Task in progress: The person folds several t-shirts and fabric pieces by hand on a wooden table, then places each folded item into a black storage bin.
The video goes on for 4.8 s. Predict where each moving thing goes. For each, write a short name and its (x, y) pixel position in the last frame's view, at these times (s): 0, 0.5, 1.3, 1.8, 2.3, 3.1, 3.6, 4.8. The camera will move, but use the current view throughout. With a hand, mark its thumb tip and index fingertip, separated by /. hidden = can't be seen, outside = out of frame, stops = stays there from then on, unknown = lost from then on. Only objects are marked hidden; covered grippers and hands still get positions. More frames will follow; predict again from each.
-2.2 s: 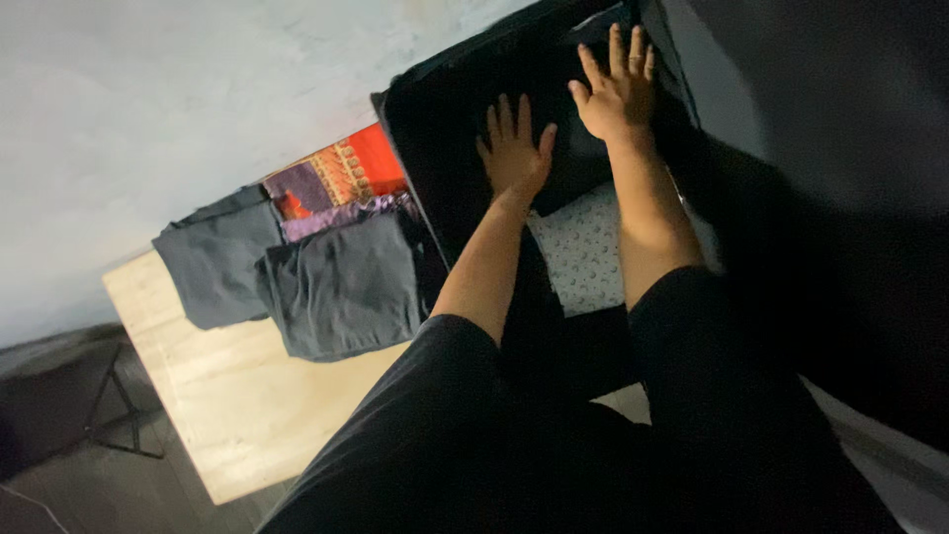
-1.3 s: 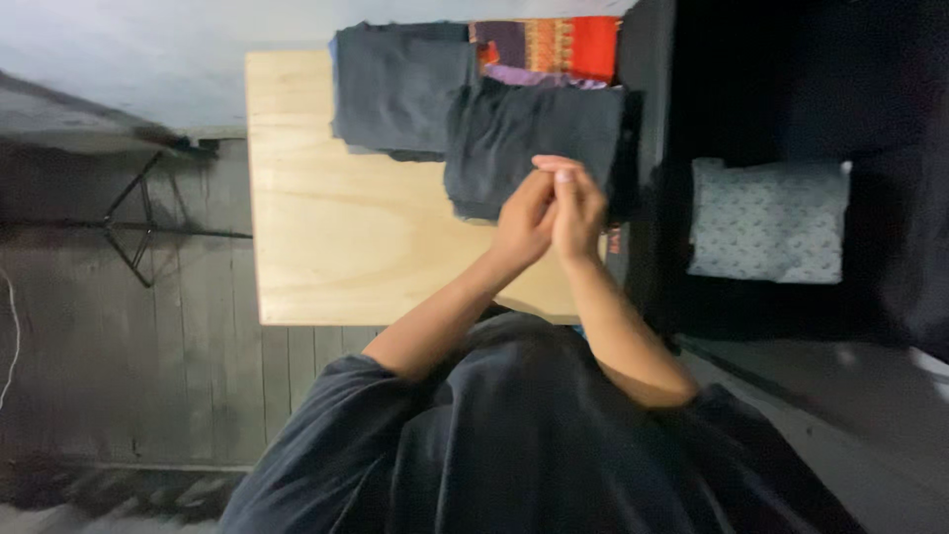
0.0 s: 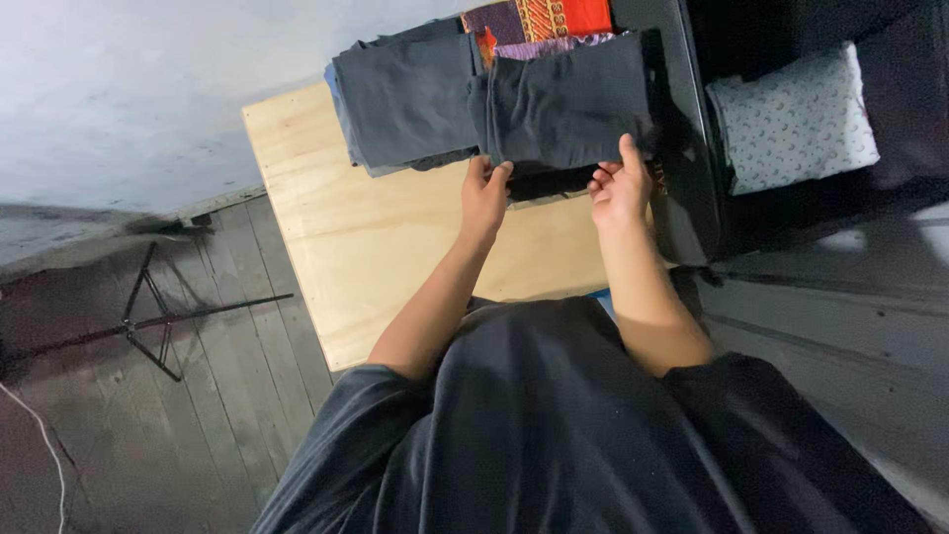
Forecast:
folded charcoal t-shirt: (566, 104) (466, 177) (402, 250) (408, 258) (405, 262) (391, 260) (402, 248) (410, 265)
left hand: (506, 165)/(501, 168) (389, 210)/(389, 215) (355, 262)/(342, 263) (349, 247)/(341, 251) (338, 240)/(322, 238) (342, 277)/(313, 261) (398, 264)/(382, 238) (384, 276)/(397, 272)
right hand: (630, 139)/(615, 155) (512, 208)/(510, 176) (449, 236)/(460, 226) (449, 225)/(458, 223) (446, 217)/(451, 200) (425, 248)/(429, 208) (430, 261)/(421, 225) (447, 252)/(441, 221)

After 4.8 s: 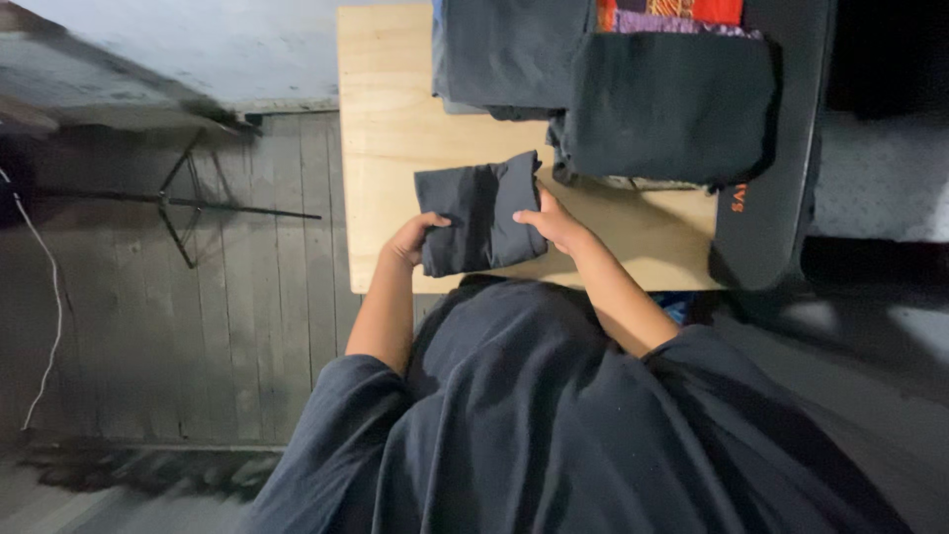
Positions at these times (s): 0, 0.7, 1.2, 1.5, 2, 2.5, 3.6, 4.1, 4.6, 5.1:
folded charcoal t-shirt: (479, 217) (639, 130) (911, 9) outside outside outside outside outside outside hidden
folded dark green t-shirt: (670, 107) (670, 107) (670, 107) (670, 107) (670, 107) (670, 107) (670, 107) (676, 71) (657, 69) (602, 85)
left hand: (445, 221)/(457, 219) (547, 150)/(577, 133) (830, 19)/(826, 19) outside outside outside (619, 87)/(606, 60) (597, 111)/(571, 109) (577, 100)/(566, 104) (516, 121)/(507, 123)
right hand: (517, 214)/(519, 180) (699, 159)/(720, 100) outside outside outside outside (705, 84)/(711, 68) (592, 155)/(590, 157) (679, 141)/(667, 147) (673, 142)/(684, 133)

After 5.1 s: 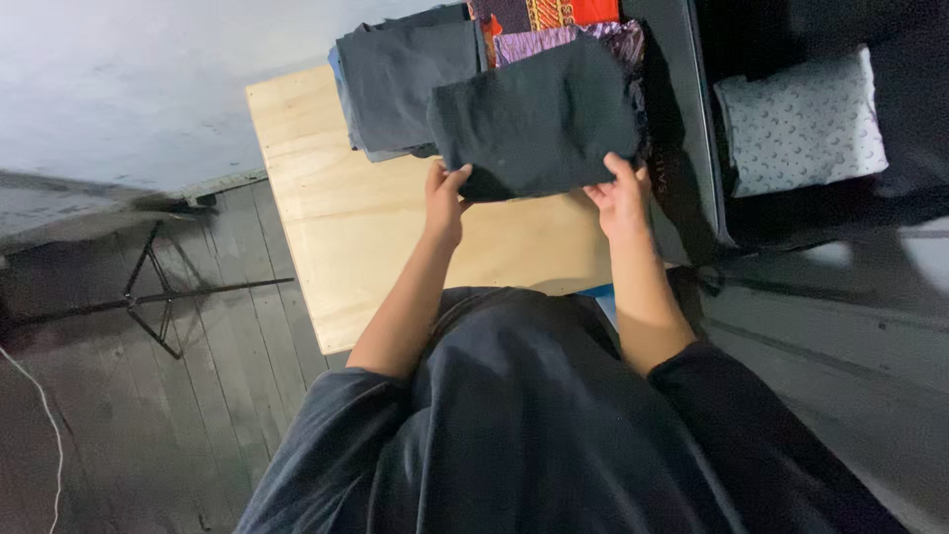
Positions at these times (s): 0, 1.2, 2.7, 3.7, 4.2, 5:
folded dark green t-shirt: (537, 122) (390, 231) (426, 227) stops
left hand: (467, 170)/(460, 173) (336, 240)/(316, 240) (378, 212)/(335, 206) (368, 288)/(380, 268) (385, 248)/(364, 248) (371, 252)/(351, 248)
right hand: (612, 159)/(620, 147) (453, 215)/(459, 198) (468, 199)/(482, 177) (502, 249)/(484, 239) (477, 215)/(485, 211) (479, 226)/(493, 204)

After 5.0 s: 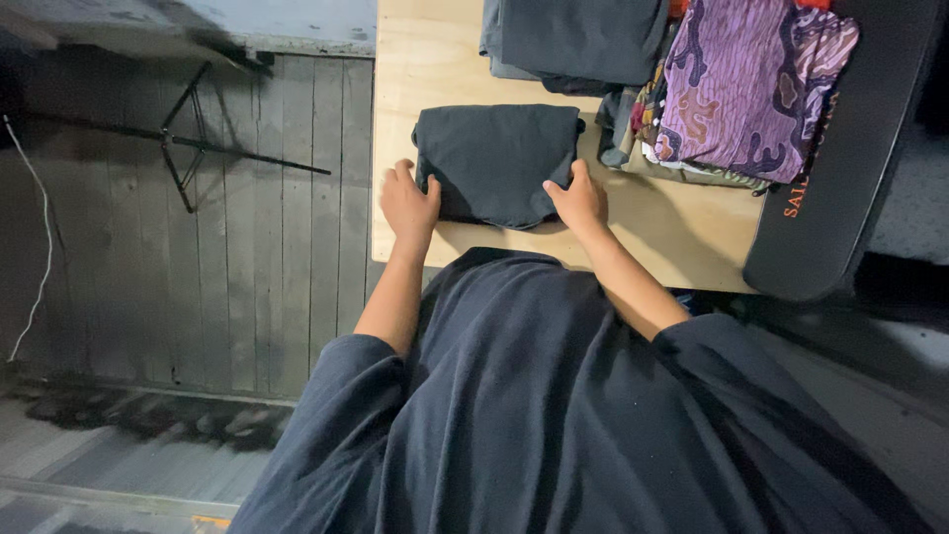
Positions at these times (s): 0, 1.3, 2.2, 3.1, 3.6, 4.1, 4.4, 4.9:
folded dark green t-shirt: (497, 163) (488, 161) (489, 180) (892, 154) outside outside outside outside
left hand: (432, 175)/(413, 164) (457, 166)/(430, 132) (436, 178)/(446, 169) (882, 122)/(877, 82) outside outside outside outside
right hand: (549, 184)/(572, 165) (515, 176)/(535, 128) (548, 179)/(573, 139) outside outside outside outside outside

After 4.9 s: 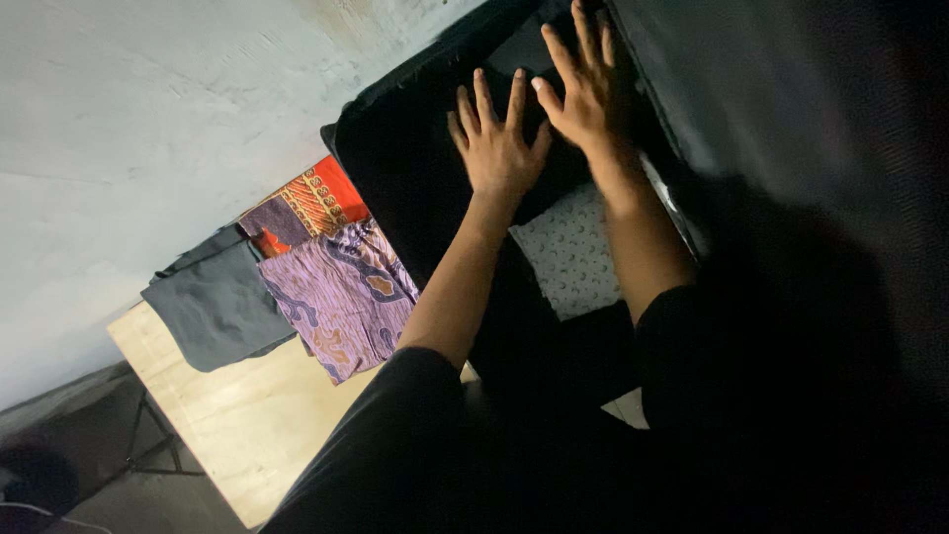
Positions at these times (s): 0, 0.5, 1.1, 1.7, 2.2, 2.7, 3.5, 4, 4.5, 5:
folded dark green t-shirt: (546, 107) (552, 103) (534, 112) (544, 140) stops
folded slate gray t-shirt: (216, 306) (216, 306) (216, 306) (216, 306) (216, 306) (216, 306) (216, 306) (291, 319) (273, 331) (287, 379)
black storage bin lid: (816, 185) (816, 185) (838, 178) (869, 243) (807, 364) (620, 431) hidden hidden hidden hidden
left hand: (548, 129)/(521, 73) (573, 137)/(547, 73) (870, 262)/(837, 95) (839, 204)/(833, 80) (768, 327)/(763, 228) (398, 391)/(390, 355) (260, 385)/(237, 380) (266, 369)/(261, 372) (222, 378)/(211, 384) (247, 423)/(232, 408)
right hand: (538, 82)/(547, 22) (539, 78)/(553, 23) (526, 76)/(542, 23) (666, 141)/(708, 96) (598, 232)/(605, 183) (434, 322)/(411, 292) (319, 342)/(308, 323) (304, 373)/(291, 366) (307, 381)/(278, 369) (299, 436)/(274, 437)

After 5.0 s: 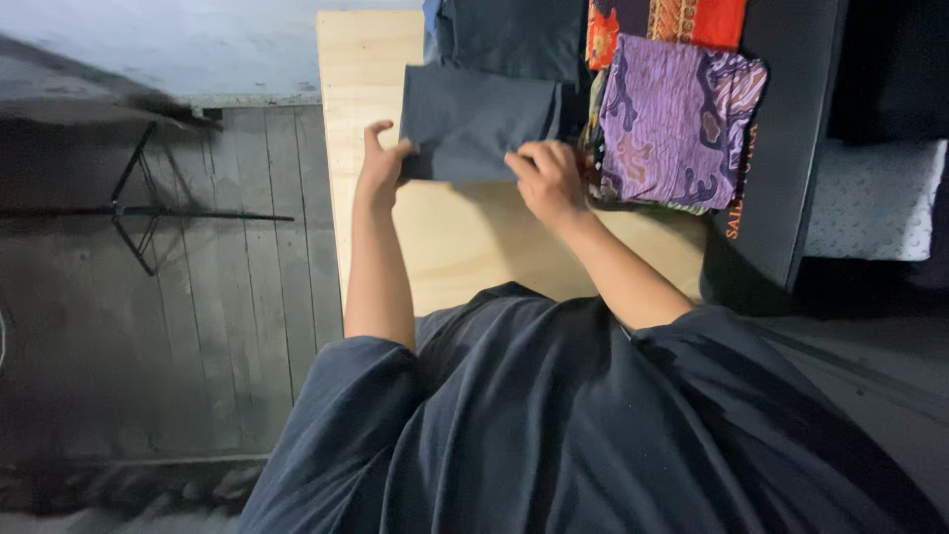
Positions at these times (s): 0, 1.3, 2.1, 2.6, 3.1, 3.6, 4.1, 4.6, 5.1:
folded slate gray t-shirt: (479, 125) (462, 207) (466, 194) (471, 189) (468, 188) stops
left hand: (413, 147)/(391, 124) (411, 182)/(398, 167) (400, 169)/(384, 164) (429, 233)/(412, 228) (419, 229)/(408, 227) (421, 225)/(413, 217) (411, 224)/(394, 213) stops
right hand: (524, 176)/(509, 159) (504, 176)/(506, 144) (517, 182)/(518, 153) (521, 213)/(522, 197) (523, 212)/(524, 197) (519, 216)/(520, 199) (535, 209)/(537, 212) (532, 209)/(541, 207) (523, 211)/(532, 207)

